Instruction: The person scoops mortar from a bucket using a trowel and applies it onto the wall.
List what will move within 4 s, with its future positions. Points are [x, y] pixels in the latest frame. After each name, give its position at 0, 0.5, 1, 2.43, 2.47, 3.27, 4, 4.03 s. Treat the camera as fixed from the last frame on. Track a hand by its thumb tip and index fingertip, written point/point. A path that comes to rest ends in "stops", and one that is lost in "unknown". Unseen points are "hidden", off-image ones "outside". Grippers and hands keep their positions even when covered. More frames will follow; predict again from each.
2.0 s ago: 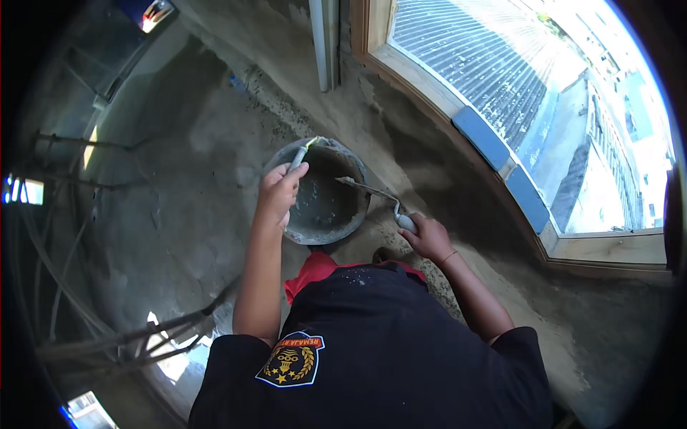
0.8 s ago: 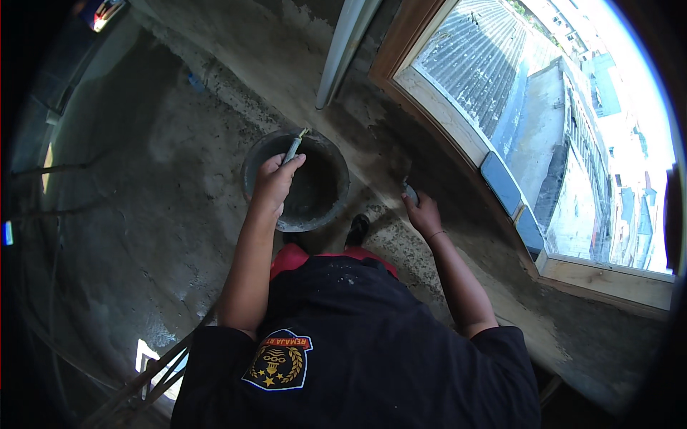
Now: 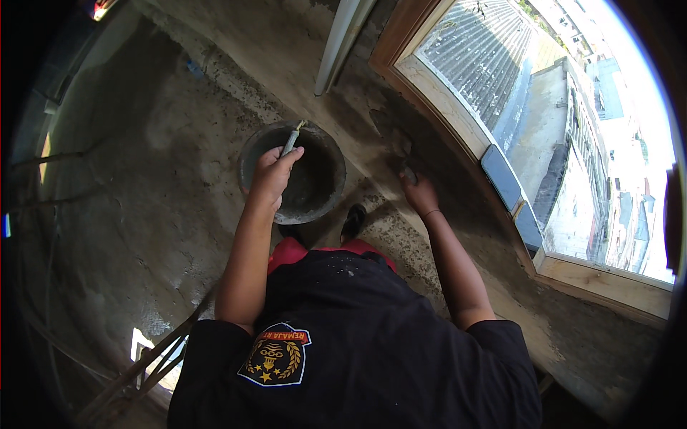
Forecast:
grey mortar bucket with handle: [293, 172] [291, 170] [290, 166] [293, 163] [292, 163] [288, 157] [289, 165] [289, 164]
steel trowel with grey handle: [404, 158] [401, 159] [409, 170] [418, 156] [419, 160] [411, 152] [410, 162] [410, 161]
left hand: [301, 148]/[292, 159] [306, 145]/[294, 155] [306, 141]/[295, 151] [311, 137]/[301, 146] [310, 138]/[300, 146] [313, 135]/[299, 143] [315, 141]/[300, 149] [315, 141]/[300, 149]
right hand: [403, 176]/[411, 178] [400, 181]/[410, 180] [407, 189]/[415, 191] [413, 175]/[425, 176] [413, 178]/[424, 180] [406, 171]/[417, 173] [409, 180]/[418, 183] [409, 180]/[417, 183]

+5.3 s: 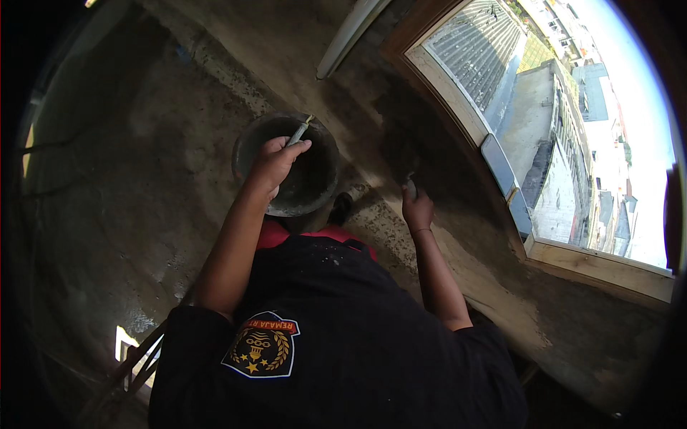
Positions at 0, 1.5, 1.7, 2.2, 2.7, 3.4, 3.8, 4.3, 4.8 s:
grey mortar bucket with handle: [287, 164] [293, 159] [294, 161] [289, 159] [285, 142] [297, 154] [300, 152] [281, 144] [284, 132]
steel trowel with grey handle: [410, 168] [403, 151] [408, 154] [408, 155] [376, 148] [364, 162] [362, 178] [342, 186] [350, 171]
left hand: [309, 142]/[294, 150] [311, 137]/[297, 144] [311, 135]/[299, 144] [311, 129]/[298, 138] [304, 115]/[308, 121] [309, 98]/[303, 100] [308, 83]/[300, 85] [294, 89]/[295, 93] [300, 93]/[294, 108]
right hand: [405, 186]/[415, 186] [399, 169]/[411, 169] [406, 169]/[418, 169] [410, 168]/[420, 167] [410, 177]/[412, 161] [410, 158]/[392, 149] [414, 181]/[397, 174] [389, 212]/[379, 194] [383, 211]/[383, 189]

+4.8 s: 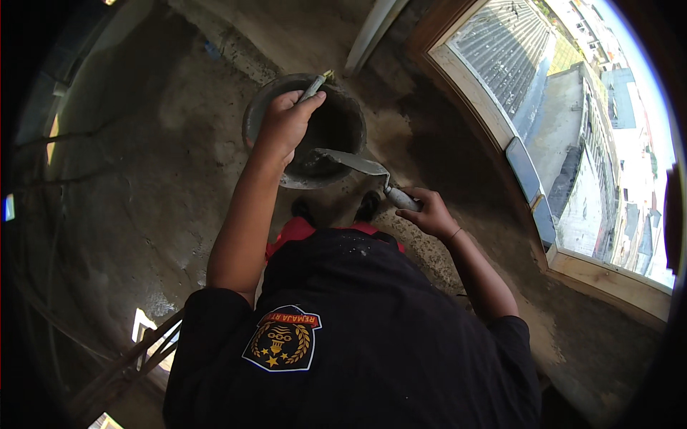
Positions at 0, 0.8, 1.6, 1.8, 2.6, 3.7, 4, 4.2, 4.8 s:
grey mortar bucket with handle: [306, 132] [310, 148] [305, 154] [305, 156] [300, 149] [305, 153] [313, 152] [310, 152] [306, 151]
steel trowel with grey handle: [371, 173] [418, 163] [418, 161] [426, 156] [434, 158] [446, 161] [429, 151] [444, 159] [445, 165]
left hand: [322, 94]/[316, 109] [306, 118]/[294, 133] [295, 126]/[286, 141] [299, 127]/[290, 140] [303, 121]/[295, 136] [310, 124]/[300, 138] [321, 121]/[311, 132] [313, 124]/[303, 134] [316, 120]/[305, 130]
right hand: [401, 214]/[403, 193] [419, 187]/[426, 180] [415, 178]/[423, 177] [426, 177]/[432, 177] [431, 176]/[441, 176] [443, 183]/[453, 184] [428, 170]/[440, 173] [442, 181]/[452, 181] [443, 188]/[452, 191]

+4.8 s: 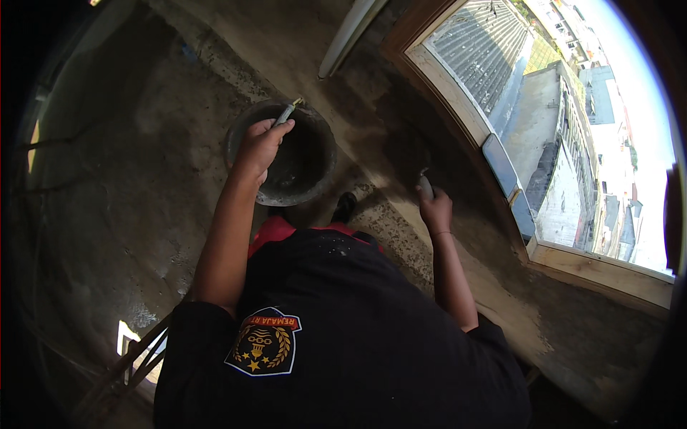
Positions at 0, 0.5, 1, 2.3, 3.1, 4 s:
grey mortar bucket with handle: [282, 153] [274, 150] [272, 152] [311, 137] [323, 123] [289, 120]
steel trowel with grey handle: [422, 165] [344, 165] [305, 172] [349, 164] [318, 155] [356, 169]
left hand: [292, 122]/[281, 132] [296, 116]/[287, 130] [301, 126]/[305, 136] [319, 103]/[323, 112] [331, 84]/[335, 94] [295, 86]/[301, 94]
right hand: [420, 187]/[429, 191] [382, 192]/[391, 177] [338, 180]/[336, 172] [384, 186]/[385, 172] [359, 159]/[352, 149] [381, 201]/[388, 187]

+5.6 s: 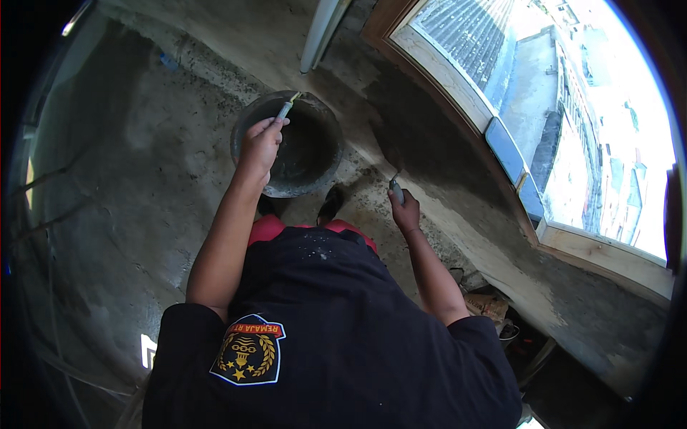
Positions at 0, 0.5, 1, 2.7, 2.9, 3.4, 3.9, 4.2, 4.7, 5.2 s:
grey mortar bucket with handle: [288, 144] [270, 150] hidden [272, 153] [276, 151] [274, 150] [264, 148] [257, 142] [257, 135] [258, 132]
steel trowel with grey handle: [393, 167] [395, 151] [396, 158] [399, 163] [402, 150] [400, 150] [386, 162] [329, 163] [280, 150] [287, 159]
left hand: [281, 120]/[291, 123] [265, 126]/[275, 128] unknown
right hand: [390, 193]/[396, 198] [394, 169]/[400, 172] [392, 177]/[401, 182] [395, 179]/[405, 182] [398, 166]/[410, 170] [395, 167]/[407, 171] [391, 190]/[392, 200] [371, 183]/[377, 167] [316, 153]/[309, 143] [319, 156]/[312, 149]

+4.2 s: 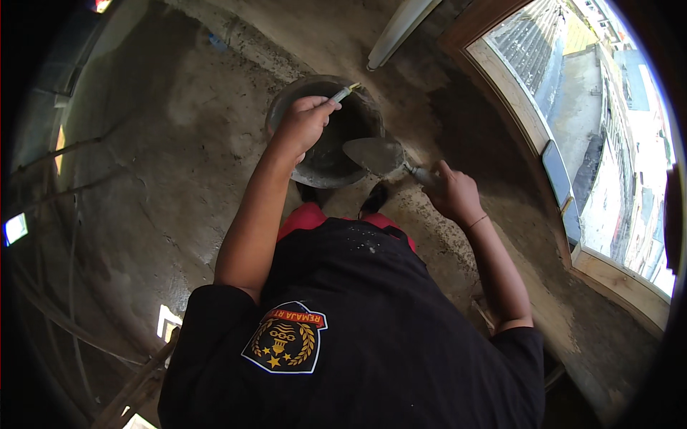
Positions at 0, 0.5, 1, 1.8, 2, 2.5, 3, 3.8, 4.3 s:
grey mortar bucket with handle: [324, 132] [327, 125] [330, 123] [332, 129] [336, 129] [341, 130] [342, 131] [344, 130] [350, 133]
steel trowel with grey handle: [391, 161] [343, 142] [348, 152] [391, 157] [403, 170] [411, 172] stops
left hand: [333, 102]/[341, 109] [341, 98]/[349, 105] [345, 94]/[355, 100] [336, 99]/[345, 105] [345, 99]/[353, 104] [349, 99]/[356, 105] [352, 100]/[359, 106] [352, 104]/[360, 109] [356, 107]/[364, 111]
right hand: [429, 187]/[437, 171] [379, 150]/[372, 139] [381, 153]/[374, 144] [428, 190]/[431, 172] [429, 203]/[436, 186] [433, 207]/[441, 192] [432, 206]/[439, 191] [428, 204]/[435, 190] [425, 203]/[432, 192]

